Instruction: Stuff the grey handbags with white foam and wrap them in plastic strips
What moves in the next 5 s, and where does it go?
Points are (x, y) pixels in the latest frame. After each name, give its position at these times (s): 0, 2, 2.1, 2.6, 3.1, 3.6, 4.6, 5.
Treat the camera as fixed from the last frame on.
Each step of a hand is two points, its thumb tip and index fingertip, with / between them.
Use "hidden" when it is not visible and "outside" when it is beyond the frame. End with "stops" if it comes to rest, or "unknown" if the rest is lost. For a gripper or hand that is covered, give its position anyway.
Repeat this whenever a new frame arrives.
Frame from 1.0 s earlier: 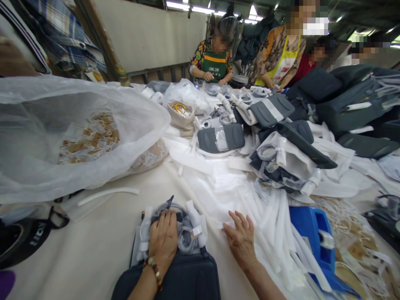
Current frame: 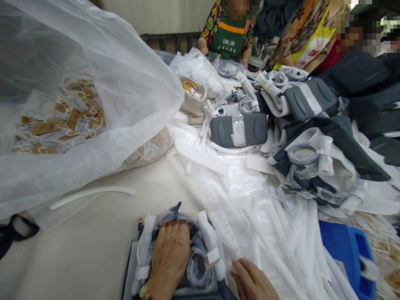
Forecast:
clear plastic strip: hidden hidden hidden hidden hidden (180, 238) (167, 247) (171, 263)
left hand: (181, 231)/(185, 229) (173, 218)/(176, 195) (174, 219)/(173, 195) (172, 222)/(180, 218) (172, 229)/(178, 240) (172, 235)/(177, 243) (159, 247)/(160, 238) (162, 295)/(170, 285)

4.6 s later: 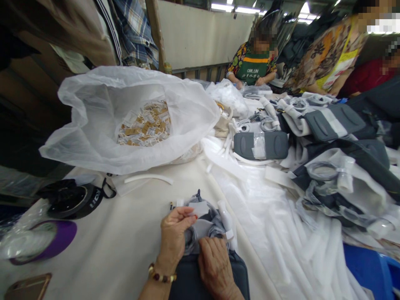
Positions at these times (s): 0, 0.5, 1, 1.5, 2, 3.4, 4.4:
clear plastic strip: (200, 218) (201, 232) (198, 235) (199, 265) (199, 271) outside outside
left hand: (196, 216)/(195, 213) (194, 251)/(201, 245) (186, 254)/(189, 235) (188, 250)/(190, 234) (189, 249)/(193, 235) (200, 298)/(207, 276) (197, 299)/(205, 275)
right hand: (205, 250)/(197, 244) (208, 250)/(202, 243) (201, 267)/(191, 258) outside outside outside outside

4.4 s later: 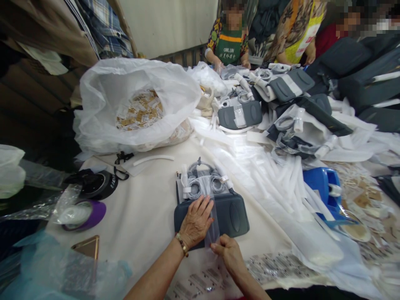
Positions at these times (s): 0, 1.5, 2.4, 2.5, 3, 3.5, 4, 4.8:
clear plastic strip: (211, 219) (215, 222) (216, 228) (215, 228) (213, 223) (215, 228) stops
left hand: (211, 216)/(214, 202) (218, 227)/(216, 204) (218, 230)/(216, 204) (217, 229)/(216, 205) (217, 234)/(216, 207) (217, 240)/(216, 207) unknown
right hand: (213, 244)/(219, 253) (227, 257)/(232, 263) (224, 262)/(230, 280) (230, 244)/(224, 239) (220, 228)/(209, 219) (240, 277)/(228, 265) (239, 273)/(228, 263) (229, 276)/(219, 275)

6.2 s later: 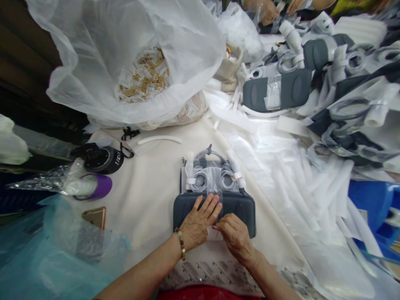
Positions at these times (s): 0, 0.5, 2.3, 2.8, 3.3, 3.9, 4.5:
left hand: (212, 225)/(221, 206) (203, 227)/(221, 206) unknown
right hand: (219, 225)/(215, 231) (221, 218)/(216, 224) outside unknown

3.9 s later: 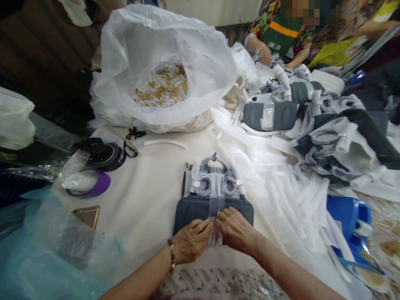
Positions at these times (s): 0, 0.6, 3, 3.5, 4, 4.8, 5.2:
right hand: (221, 227)/(219, 229) (219, 216)/(217, 219) (399, 279)/(383, 278) (372, 290)/(362, 295) (242, 275)/(243, 282) (214, 216)/(214, 220) (214, 211)/(213, 210)

